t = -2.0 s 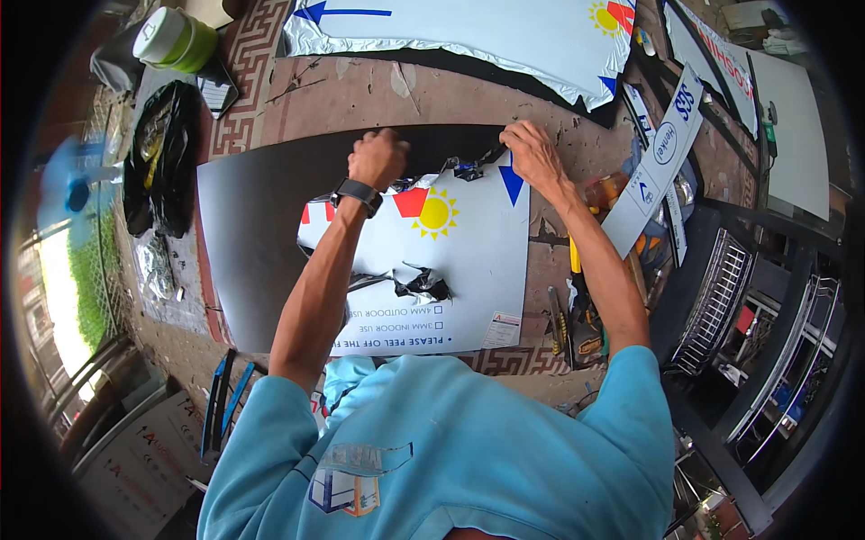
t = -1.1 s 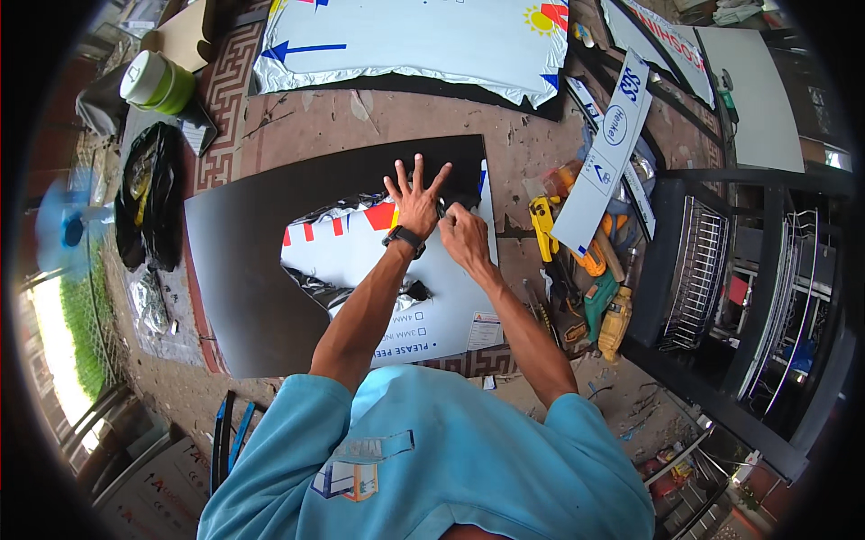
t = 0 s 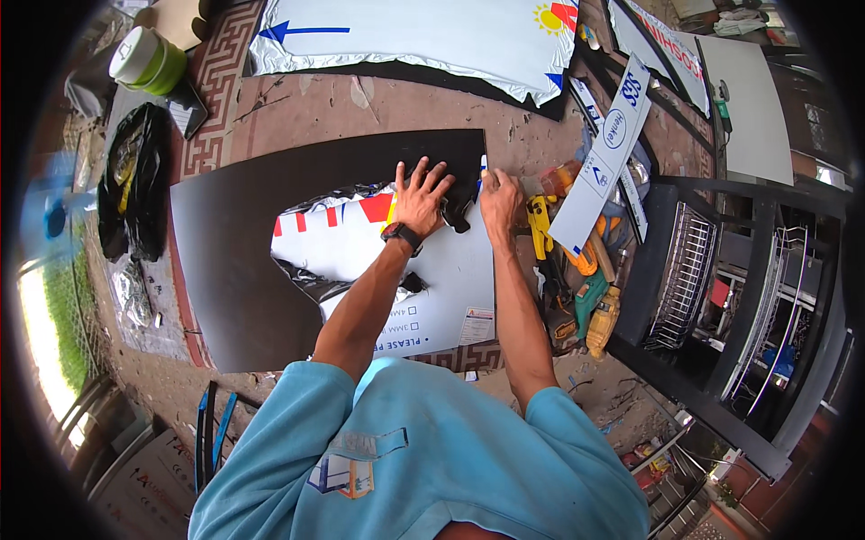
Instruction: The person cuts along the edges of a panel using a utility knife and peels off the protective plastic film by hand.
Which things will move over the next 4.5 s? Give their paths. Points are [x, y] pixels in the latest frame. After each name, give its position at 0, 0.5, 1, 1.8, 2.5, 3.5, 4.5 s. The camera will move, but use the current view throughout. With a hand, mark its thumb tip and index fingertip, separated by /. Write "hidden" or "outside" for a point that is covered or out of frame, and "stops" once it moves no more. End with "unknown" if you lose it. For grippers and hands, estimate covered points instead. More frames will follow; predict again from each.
white printed protective plastic film: [392, 267] [392, 268] [394, 265] [389, 264] [392, 268] [382, 281] [375, 277]
left hand: [442, 207]/[453, 177] [443, 204]/[455, 178] [450, 203]/[453, 177] [437, 197]/[448, 180] [440, 201]/[445, 188] [466, 330]/[457, 318] [376, 213]/[364, 227]
right hand: [484, 175]/[495, 174] [481, 178]/[491, 180] [482, 170]/[493, 175] [461, 263]/[466, 266] [468, 186]/[468, 178] [446, 161]/[465, 163] [394, 164]/[407, 144]

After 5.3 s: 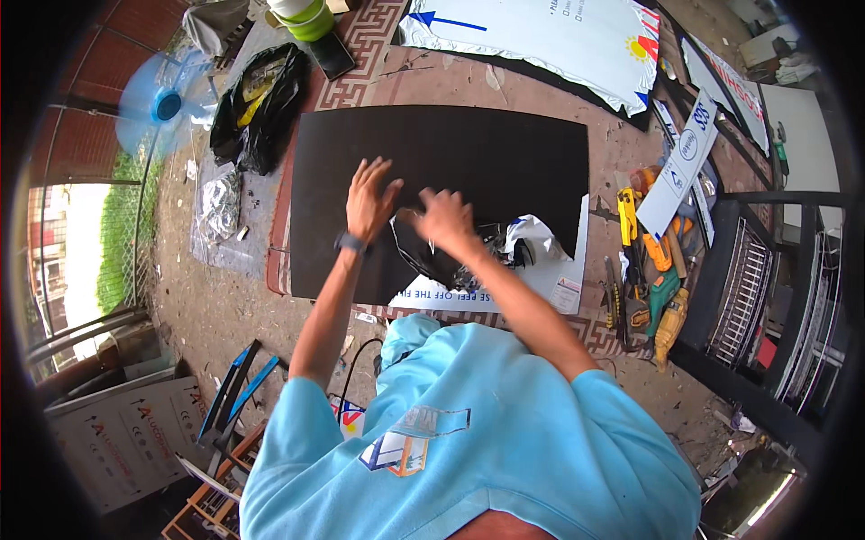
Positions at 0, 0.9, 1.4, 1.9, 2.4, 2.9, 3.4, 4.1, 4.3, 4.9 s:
white printed protective plastic film: [487, 263] [503, 296] [537, 275] [537, 275] [537, 275] [537, 275] [537, 275] [537, 275] [537, 275] [527, 280]
left hand: [402, 188]/[391, 165] [438, 180]/[426, 150] [531, 174]/[510, 148] unknown
right hand: [411, 208]/[434, 194] [546, 240]/[549, 231] [589, 218]/[599, 193] [586, 206]/[594, 176] [587, 206]/[592, 178] [587, 207]/[597, 177] [590, 213]/[596, 186] [595, 311]/[588, 288] [588, 322]/[577, 298] [610, 232]/[612, 216]

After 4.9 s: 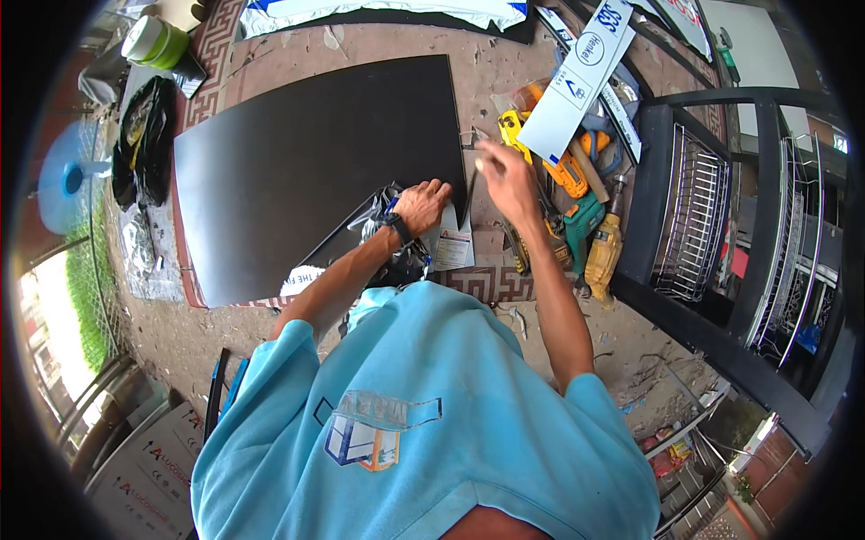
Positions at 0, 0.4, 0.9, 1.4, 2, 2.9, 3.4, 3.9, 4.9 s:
white printed protective plastic film: [399, 240] [385, 240] [385, 244] [385, 248] [333, 254] [341, 247] [309, 294] [272, 355] [273, 439]
left hand: [444, 203]/[444, 194] [441, 238]/[441, 230] [462, 233]/[440, 221] [461, 273]/[455, 269] [298, 243]/[280, 239] [365, 242]/[358, 218] [327, 326]/[320, 306] [269, 382]/[261, 373] [256, 429]/[261, 431]
right hand: [482, 166]/[481, 147] [428, 159]/[440, 122] [424, 154]/[436, 128] [413, 176]/[427, 165] [419, 177]/[435, 172] [417, 175]/[434, 167] [414, 170]/[435, 164] [414, 164]/[430, 155] [299, 289]/[297, 255]

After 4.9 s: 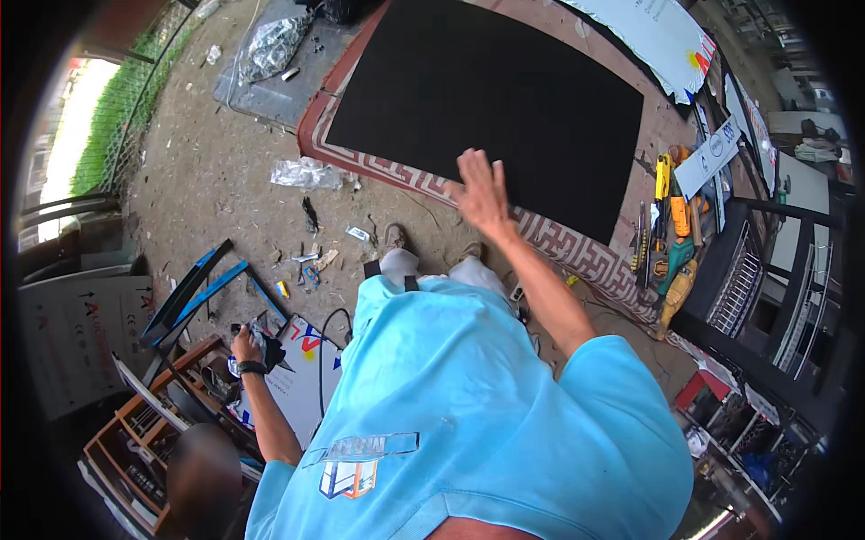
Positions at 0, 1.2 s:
white printed protective plastic film: [261, 350] [284, 252]
left hand: [245, 328]/[249, 333] [259, 283]/[250, 277]
right hand: [449, 186]/[467, 156] [397, 212]/[424, 180]

